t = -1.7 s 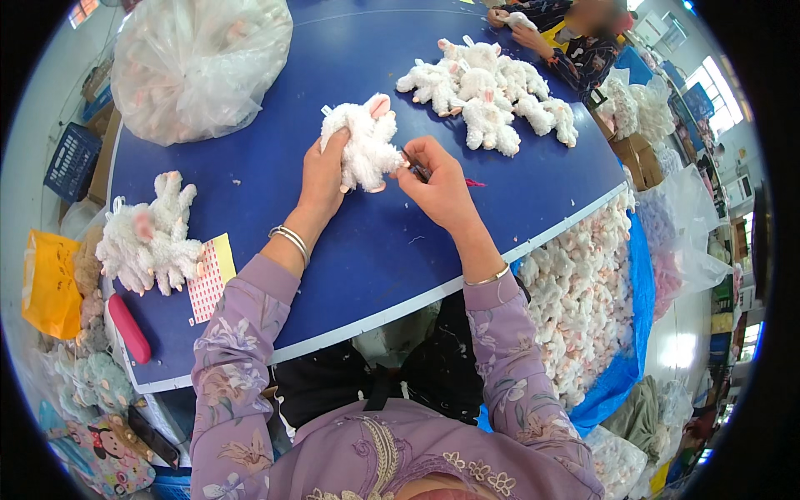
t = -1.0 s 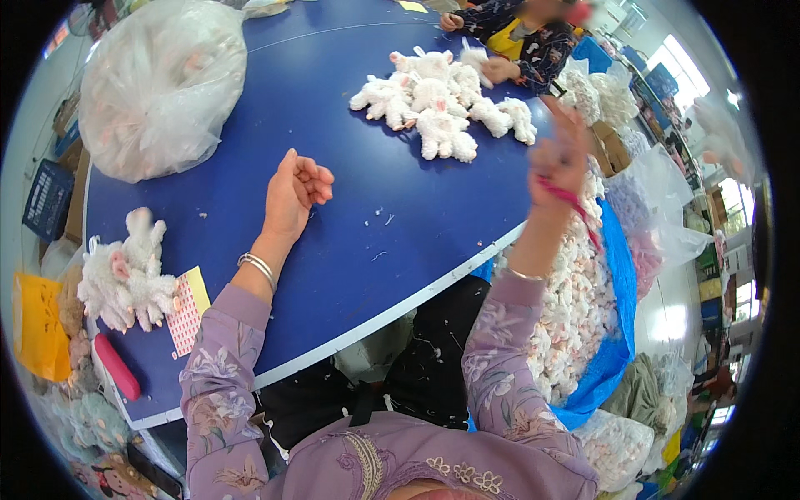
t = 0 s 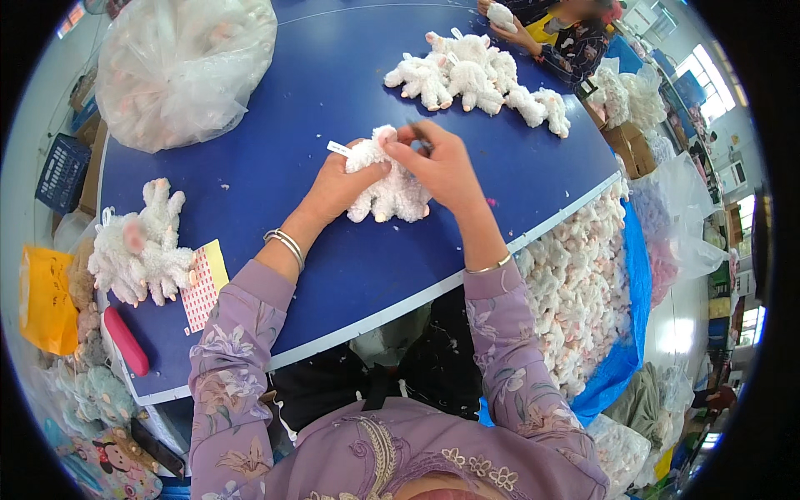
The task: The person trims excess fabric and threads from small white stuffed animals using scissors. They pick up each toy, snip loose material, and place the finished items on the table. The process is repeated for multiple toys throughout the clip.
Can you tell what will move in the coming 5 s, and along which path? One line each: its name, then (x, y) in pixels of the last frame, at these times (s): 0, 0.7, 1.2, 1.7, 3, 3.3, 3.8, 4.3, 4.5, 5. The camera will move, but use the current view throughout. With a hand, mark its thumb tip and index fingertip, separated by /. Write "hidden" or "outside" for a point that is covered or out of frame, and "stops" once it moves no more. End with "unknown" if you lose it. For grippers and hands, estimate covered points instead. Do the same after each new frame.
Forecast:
thread snips with pink cord: (422, 140) (455, 139) (418, 161) (416, 155) (447, 164) (575, 158) (433, 167) (439, 163) (457, 153) (431, 158)
left hand: (387, 165)/(388, 152) (375, 153)/(383, 153) (369, 145)/(376, 142) (374, 151)/(379, 148) (368, 142)/(375, 143) (371, 141)/(381, 146) (362, 137)/(377, 147) (365, 140)/(378, 148) (363, 138)/(378, 147) (375, 151)/(376, 149)
right hand: (391, 145)/(403, 146) (428, 143)/(425, 149) (405, 167)/(418, 170) (405, 160)/(421, 165) (411, 183)/(419, 171) (599, 148)/(573, 155) (412, 183)/(415, 177) (418, 171)/(418, 178) (433, 158)/(429, 162) (417, 169)/(412, 179)

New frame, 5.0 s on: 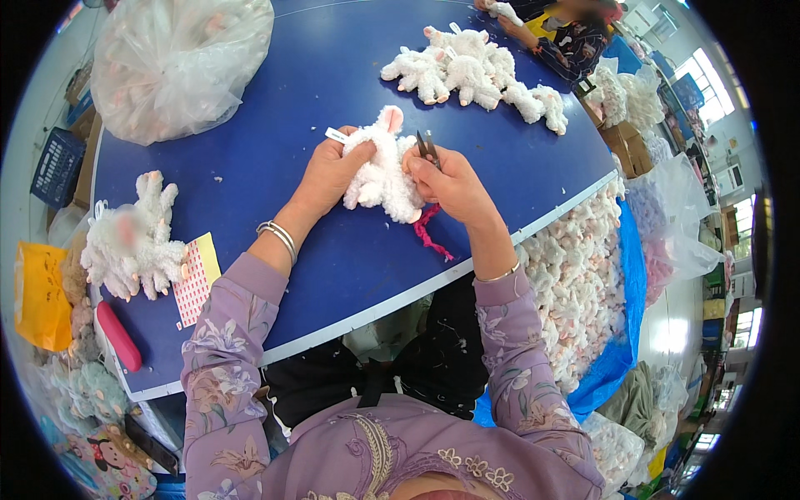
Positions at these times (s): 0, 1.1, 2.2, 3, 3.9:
white plush toy: (382, 167) (378, 157) (386, 160) (379, 147) (382, 169)
thread snips with pink cord: (428, 151) (422, 170) (444, 151) (422, 161) (425, 156)
right hand: (413, 162)/(408, 173) (406, 171)/(423, 181) (422, 153)/(418, 162) (418, 166)/(424, 173) (403, 167)/(402, 153)

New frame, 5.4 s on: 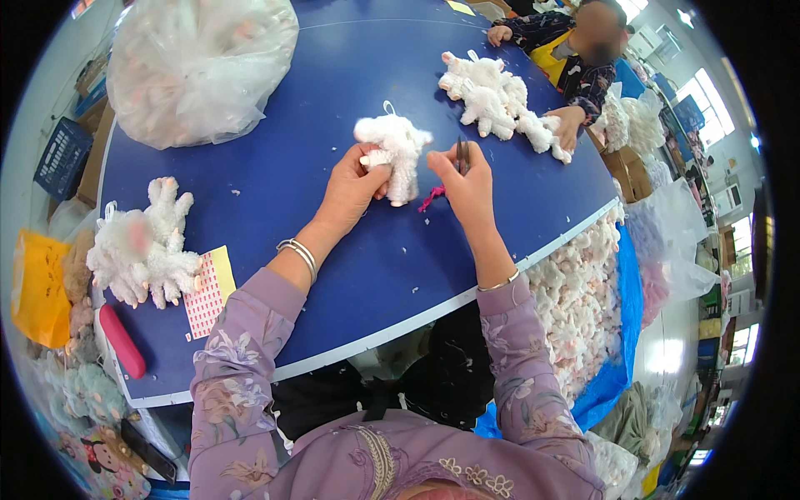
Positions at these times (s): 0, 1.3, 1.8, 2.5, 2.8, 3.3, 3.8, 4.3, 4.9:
white plush toy: (395, 150) (405, 183) (399, 187) (418, 178) (434, 187) (425, 180) (469, 144) (655, 240) hidden
white plush toy: (488, 110) (488, 110) (488, 110) (488, 110) (488, 110) (488, 110) (487, 109) (487, 108) (409, 158)
thread snips with pink cord: (462, 155) (449, 168) (428, 177) (448, 162) (466, 151) (472, 146) (511, 159) (485, 130) (468, 143)
left hand: (387, 166)/(387, 155) (378, 185)/(389, 176) (384, 191)/(393, 179) (405, 200)/(400, 178) (407, 190)/(406, 170) (420, 204)/(419, 202) (403, 181)/(413, 184) (409, 186)/(414, 195) (408, 177)/(404, 163)
right hand: (430, 156)/(445, 158) (439, 161)/(446, 162) (419, 187)/(423, 162) (435, 168)/(432, 155) (442, 168)/(438, 146) (473, 139)/(447, 150) (505, 142)/(496, 139) (478, 125)/(491, 125) (446, 138)/(444, 152)

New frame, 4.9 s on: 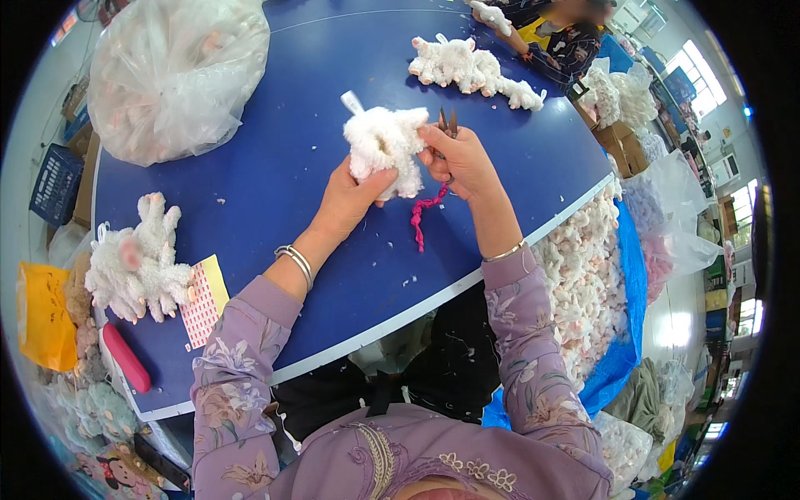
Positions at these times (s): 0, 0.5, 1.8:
white plush toy: (385, 150) (402, 136) (148, 268)
thread snips with pink cord: (448, 129) (461, 123) (444, 156)
left hand: (389, 170)/(385, 155) (377, 163)/(390, 181) (109, 255)/(72, 239)
right hand: (425, 126)/(424, 141) (444, 118)/(434, 131) (428, 154)/(441, 160)

